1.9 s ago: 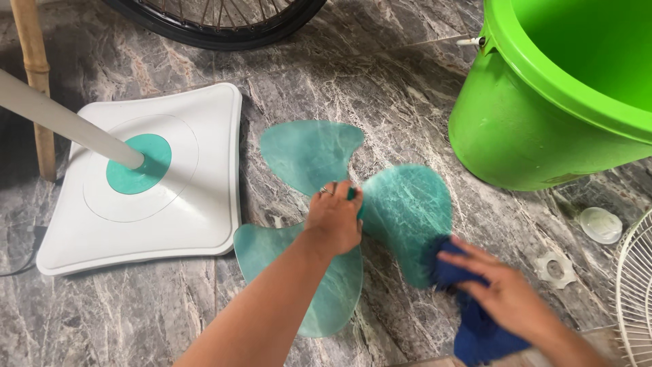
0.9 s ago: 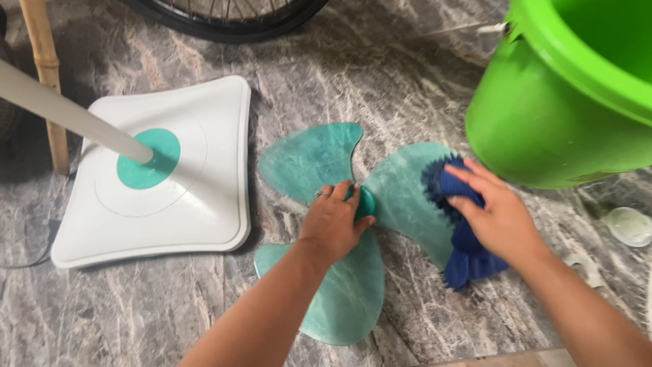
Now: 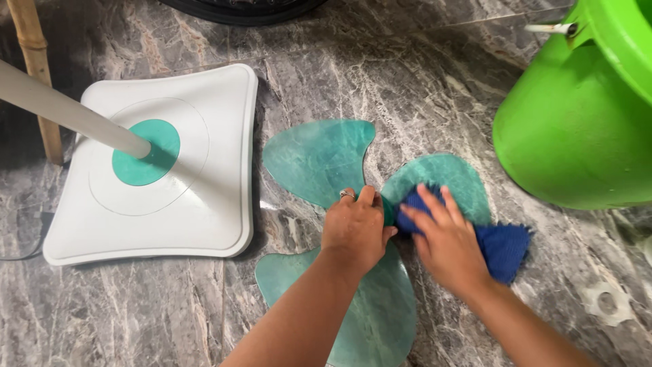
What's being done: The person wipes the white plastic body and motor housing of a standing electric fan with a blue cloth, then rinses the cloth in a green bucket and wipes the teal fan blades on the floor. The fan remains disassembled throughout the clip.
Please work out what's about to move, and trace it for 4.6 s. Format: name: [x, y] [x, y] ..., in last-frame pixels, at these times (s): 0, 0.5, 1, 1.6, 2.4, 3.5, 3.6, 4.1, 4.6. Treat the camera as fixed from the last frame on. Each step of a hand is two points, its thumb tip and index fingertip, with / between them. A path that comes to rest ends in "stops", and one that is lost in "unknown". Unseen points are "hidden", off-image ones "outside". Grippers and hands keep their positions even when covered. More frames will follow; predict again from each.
teal three-blade fan propeller: [373, 213] [371, 213] [375, 209] [374, 212] [377, 212] [382, 217] [382, 216] [388, 214] [381, 214]
blue microfiber cloth: [467, 234] [478, 253] [482, 207] [499, 283] [513, 259] [486, 267] [492, 281] [529, 344] [568, 333]
left hand: [392, 234]/[372, 209] [389, 235]/[372, 212] [392, 234]/[373, 220] [393, 234]/[375, 214] [395, 230]/[373, 213] [398, 235]/[381, 209] [398, 236]/[382, 210] [404, 233]/[390, 201] [393, 239]/[391, 197]
right hand: [419, 239]/[404, 209] [439, 251]/[413, 219] [438, 191]/[437, 160] [456, 283]/[443, 239] [468, 253]/[458, 217] [439, 261]/[424, 222] [446, 284]/[422, 243] [499, 344]/[484, 307] [608, 318]/[575, 313]

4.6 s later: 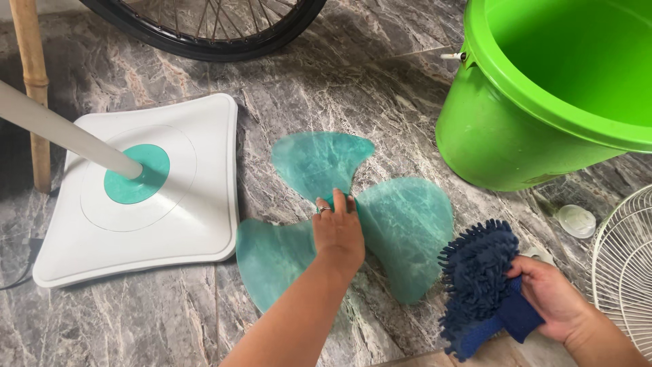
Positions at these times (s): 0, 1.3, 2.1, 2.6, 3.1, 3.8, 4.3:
teal three-blade fan propeller: [339, 214] [304, 212] [328, 214] stops
blue microfiber cloth: [487, 288] [436, 236] [442, 240] [429, 204] [381, 209] [376, 172] [391, 180]
left hand: [351, 234]/[346, 200] [281, 186]/[305, 185] [321, 205]/[328, 182] [350, 234]/[317, 194] [347, 237]/[321, 201] stops
right hand: [510, 271]/[489, 273] [456, 206]/[438, 209] [448, 196]/[443, 205] [438, 171]/[440, 156] [350, 200]/[338, 182] [342, 153]/[338, 140] [369, 162]/[354, 137]

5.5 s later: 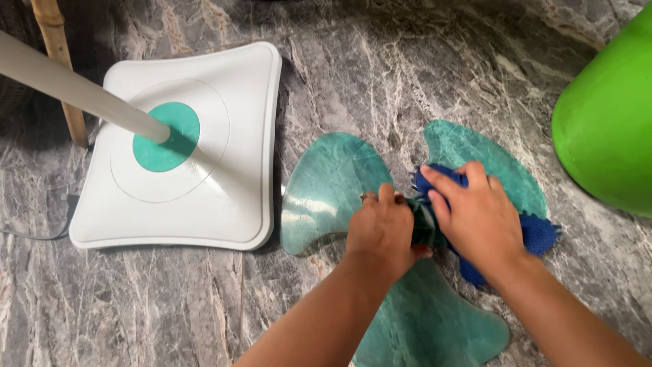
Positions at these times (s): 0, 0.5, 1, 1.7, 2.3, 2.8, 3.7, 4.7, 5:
teal three-blade fan propeller: [412, 225] [405, 225] [409, 224] [409, 224] [408, 224] [411, 213] [422, 215] [420, 211] [423, 209]
blue microfiber cloth: [484, 222] [479, 168] [486, 210] [549, 220] [563, 293] [550, 333] [483, 338] [480, 344] outside
left hand: [425, 258]/[395, 209] [427, 261]/[391, 214] [427, 258]/[395, 206] [427, 258]/[394, 205] [428, 256]/[396, 207] [432, 245]/[410, 216] [419, 226]/[411, 199] [417, 219]/[411, 192] [421, 217]/[411, 194]
right hand: [434, 199]/[425, 172] [434, 135]/[430, 113] [432, 180]/[419, 156] [511, 182]/[513, 148] [528, 253]/[541, 217] [536, 296]/[528, 264] [444, 294]/[458, 263] [449, 285]/[462, 259] [468, 299]/[484, 274]

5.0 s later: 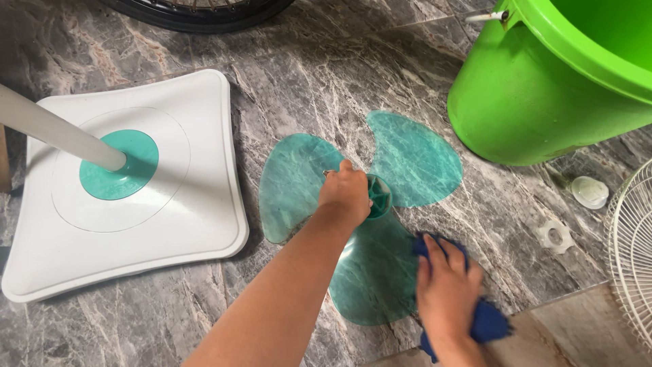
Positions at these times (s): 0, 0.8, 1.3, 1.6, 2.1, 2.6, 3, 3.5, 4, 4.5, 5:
teal three-blade fan propeller: [368, 197] [370, 197] [373, 197] [373, 196] [374, 194] [373, 195] [374, 195] [373, 199] [377, 198] [376, 202] [356, 186]
blue microfiber cloth: [458, 299] [461, 303] [380, 294] [394, 313] [395, 296] [463, 321] [427, 328] [399, 294] [395, 317] [453, 282] [514, 262]
left hand: [368, 203]/[356, 187] [371, 204]/[358, 186] [372, 207]/[357, 187] [370, 204]/[360, 186] [371, 203]/[363, 185] [372, 203]/[360, 184] [373, 203]/[359, 181] [373, 207]/[361, 184] [355, 223]/[396, 191] [362, 225]/[397, 190] [359, 205]/[356, 161]
right hand: [418, 256]/[425, 233] [422, 268]/[433, 244] [318, 276]/[323, 254] [340, 319]/[330, 293] [339, 279]/[339, 258] [420, 303]/[415, 278] [384, 320]/[381, 293] [349, 274]/[345, 250] [377, 323]/[368, 295] [458, 255]/[462, 229] [525, 236]/[540, 206]

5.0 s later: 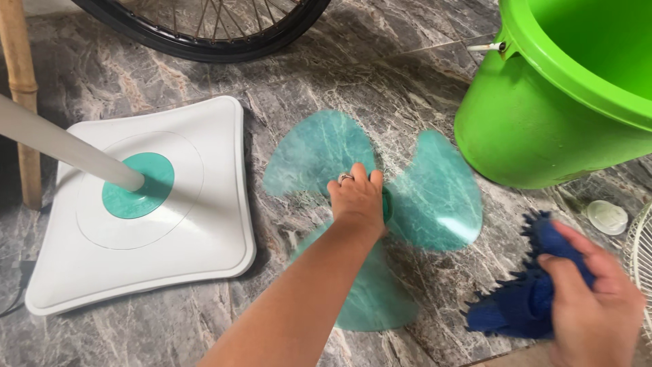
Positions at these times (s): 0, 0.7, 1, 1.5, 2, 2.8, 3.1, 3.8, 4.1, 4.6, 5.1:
blue microfiber cloth: [532, 283] [478, 268] [422, 267] [441, 281] [431, 271] [466, 303] [454, 318] [421, 291] [424, 288] [413, 283] [389, 294]
left hand: [374, 225]/[370, 182] [374, 212]/[372, 176] [352, 217]/[377, 182] [358, 207]/[372, 188] [361, 201]/[370, 186] [352, 228]/[374, 179] [352, 228]/[374, 179] [350, 229]/[377, 181] [349, 227]/[376, 180] [338, 218]/[375, 184] [347, 236]/[370, 183]
right hand: [543, 257]/[556, 227] [484, 242]/[493, 215] [389, 228]/[399, 202] [410, 246]/[413, 226] [391, 246]/[391, 223] [447, 267]/[461, 255] [436, 288]/[452, 275] [429, 247]/[424, 232] [391, 272]/[404, 231] [371, 260]/[382, 224] [321, 282]/[319, 261]

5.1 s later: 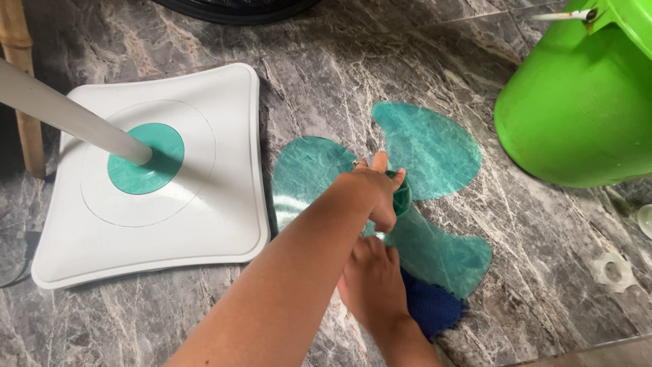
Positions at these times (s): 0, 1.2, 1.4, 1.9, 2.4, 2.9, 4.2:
blue microfiber cloth: [416, 294] [442, 263] [422, 259] [420, 264] [422, 280] [472, 315] [434, 269]
left hand: [374, 229]/[401, 172] [416, 241]/[422, 235] [418, 241]/[421, 240] [382, 202]/[387, 178] [380, 193]/[384, 162] [380, 195]/[382, 171] [385, 206]/[381, 168]
right hand: [342, 275]/[341, 253] [499, 239]/[510, 222] [407, 296]/[422, 230] [392, 266]/[394, 234] [370, 272]/[374, 253] [442, 305]/[433, 274] [382, 267]/[386, 234]

